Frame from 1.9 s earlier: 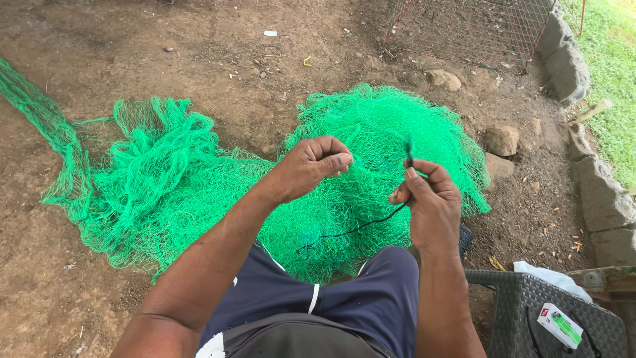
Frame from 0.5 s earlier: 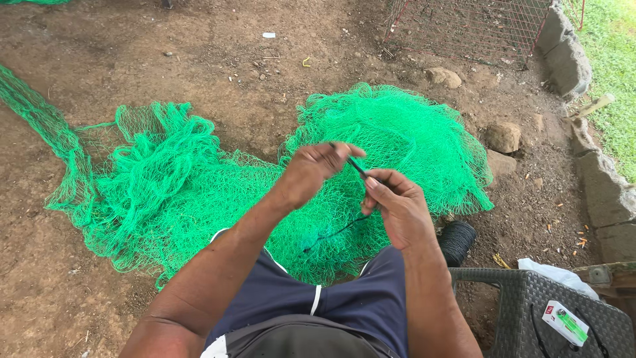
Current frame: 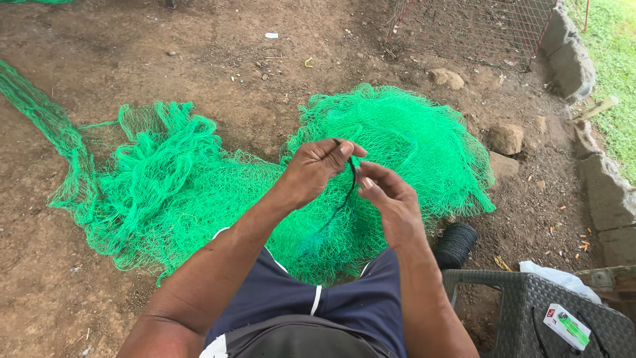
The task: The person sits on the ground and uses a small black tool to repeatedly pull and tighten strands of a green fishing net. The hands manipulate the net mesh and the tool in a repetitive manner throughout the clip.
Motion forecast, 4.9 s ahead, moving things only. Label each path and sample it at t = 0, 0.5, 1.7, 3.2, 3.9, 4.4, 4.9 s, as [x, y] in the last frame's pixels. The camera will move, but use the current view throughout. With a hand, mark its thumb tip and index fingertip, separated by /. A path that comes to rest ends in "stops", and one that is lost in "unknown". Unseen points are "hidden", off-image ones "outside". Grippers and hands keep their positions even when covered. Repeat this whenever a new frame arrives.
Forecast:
black cord with stiff pointed tip: [351, 191] [372, 190] [392, 203] [377, 207] [351, 191] [366, 193] [381, 201]
left hand: [349, 147]/[361, 154] [337, 163]/[348, 161] [345, 176]/[349, 170] [351, 172]/[360, 165] [344, 148]/[354, 156] [349, 165]/[357, 162] [338, 168]/[340, 167]
right hand: [366, 184]/[364, 169] [382, 172]/[376, 166] [400, 164]/[392, 158] [363, 176]/[358, 174] [362, 180]/[361, 164] [366, 171]/[365, 166] [391, 165]/[389, 161]

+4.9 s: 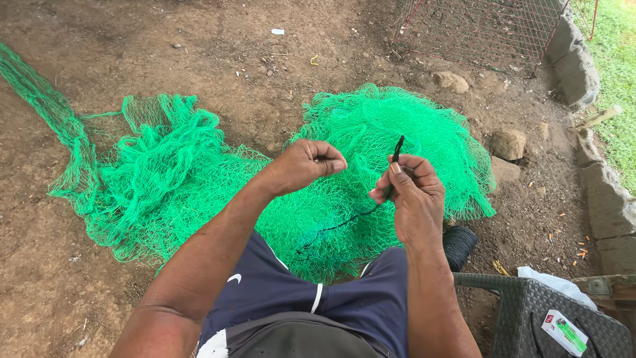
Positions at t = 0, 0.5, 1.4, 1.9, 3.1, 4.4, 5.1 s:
black cord with stiff pointed tip: [385, 201] [388, 204] [379, 204] [363, 197] [394, 206] [358, 194] [388, 194]
left hand: [342, 167]/[343, 166] [352, 167]/[350, 164] [341, 137]/[348, 143] [360, 157]/[367, 162] [352, 152]/[354, 152] [359, 147]/[363, 157] [337, 167]/[341, 165]
right hand: [396, 166]/[394, 162] [379, 179]/[375, 175] [378, 178]/[370, 174] [359, 174]/[358, 166] [383, 170]/[382, 167] [362, 170]/[357, 160] [397, 164]/[392, 163]

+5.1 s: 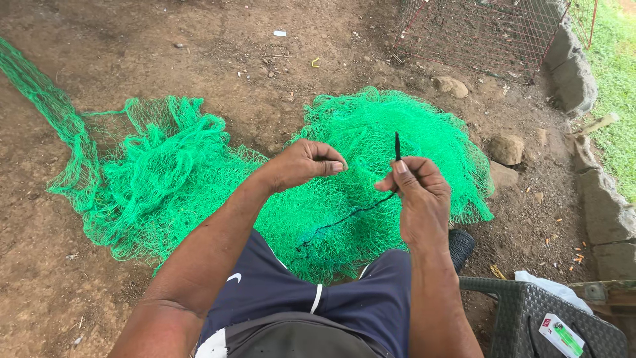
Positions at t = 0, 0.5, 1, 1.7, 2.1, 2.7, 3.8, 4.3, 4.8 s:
black cord with stiff pointed tip: [392, 195] [398, 200] [394, 208] [384, 202] [364, 193] [394, 201] [388, 211] [382, 198] [362, 199]
left hand: [340, 168]/[345, 166] [347, 154]/[350, 156] [356, 153]/[358, 155] [343, 130]/[355, 139] [364, 147]/[370, 157] [345, 169]/[350, 170] [361, 151]/[364, 151] [341, 130]/[351, 129] [364, 154]/[372, 153]
right hand: [401, 166]/[396, 164] [402, 166]/[401, 167] [381, 178]/[379, 178] [382, 183]/[377, 176] [371, 178]/[367, 163] [409, 171]/[399, 169] [375, 175]/[371, 175] [378, 186]/[375, 181] [366, 178]/[360, 174]

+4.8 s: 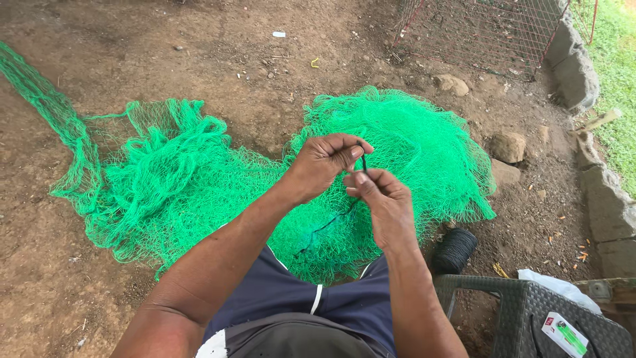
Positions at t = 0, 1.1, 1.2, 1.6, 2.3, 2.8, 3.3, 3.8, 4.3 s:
black cord with stiff pointed tip: [359, 197] [397, 208] [397, 208] [390, 209] [372, 206] [363, 194] [373, 194] [402, 210] [398, 210]
left hand: [360, 152]/[368, 151] [345, 144]/[344, 144] [346, 143]/[343, 145] [347, 141]/[346, 144] [358, 164]/[369, 158] [342, 135]/[352, 137] [349, 160]/[358, 155] [338, 156]/[341, 154] [344, 154]/[345, 153]
right hand: [362, 176]/[356, 173] [405, 169]/[391, 169] [403, 169]/[391, 167] [396, 164]/[392, 159] [372, 166]/[368, 164] [360, 196]/[357, 190] [380, 170]/[374, 167] [411, 169]/[404, 169] [401, 170]/[394, 169]

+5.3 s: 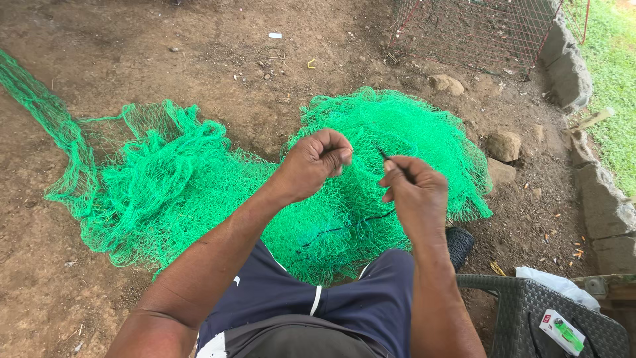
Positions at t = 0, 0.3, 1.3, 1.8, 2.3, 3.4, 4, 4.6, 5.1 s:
black cord with stiff pointed tip: [395, 207] [393, 208] [373, 183] [380, 193] [385, 206] [396, 207] [397, 209] [386, 213] [375, 207]
left hand: [349, 153]/[348, 153] [351, 153]/[349, 154] [347, 138]/[355, 138] [348, 159]/[356, 157] [350, 181]/[352, 187] [347, 181]/[349, 179] [338, 176]/[344, 168] [352, 158]/[359, 156] [361, 163]/[364, 162]
right hand: [388, 163]/[384, 162] [379, 176]/[375, 174] [370, 187]/[367, 173] [387, 171]/[381, 168] [391, 170]/[377, 171] [398, 167]/[387, 169] [397, 164]/[389, 165] [373, 174]/[369, 173] [371, 172]/[366, 171]

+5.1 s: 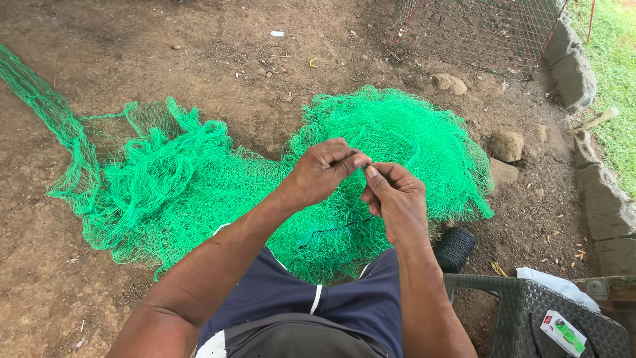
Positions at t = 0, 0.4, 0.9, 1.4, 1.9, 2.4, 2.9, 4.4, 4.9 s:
black cord with stiff pointed tip: [376, 206] [386, 199] [365, 195] [410, 201] [415, 206] [395, 216] [395, 212] [398, 209] [390, 214]
green fishing net: [291, 195] [291, 195] [292, 197] [288, 195] [289, 193] [296, 186] [310, 187] [324, 184] [325, 186]
left hand: [362, 162]/[365, 161] [346, 131]/[350, 142] [364, 153]/[360, 160] [360, 171]/[367, 174] [361, 164]/[365, 166] [358, 197]/[363, 207] [341, 171]/[341, 176] [347, 159]/[351, 159] [364, 162]/[367, 158]
right hand: [372, 171]/[367, 170] [391, 185]/[385, 178] [365, 170]/[367, 157] [442, 170]/[446, 150] [431, 177]/[430, 164] [403, 188]/[399, 178] [411, 182]/[408, 170] [402, 174]/[399, 163] [383, 180]/[376, 175]

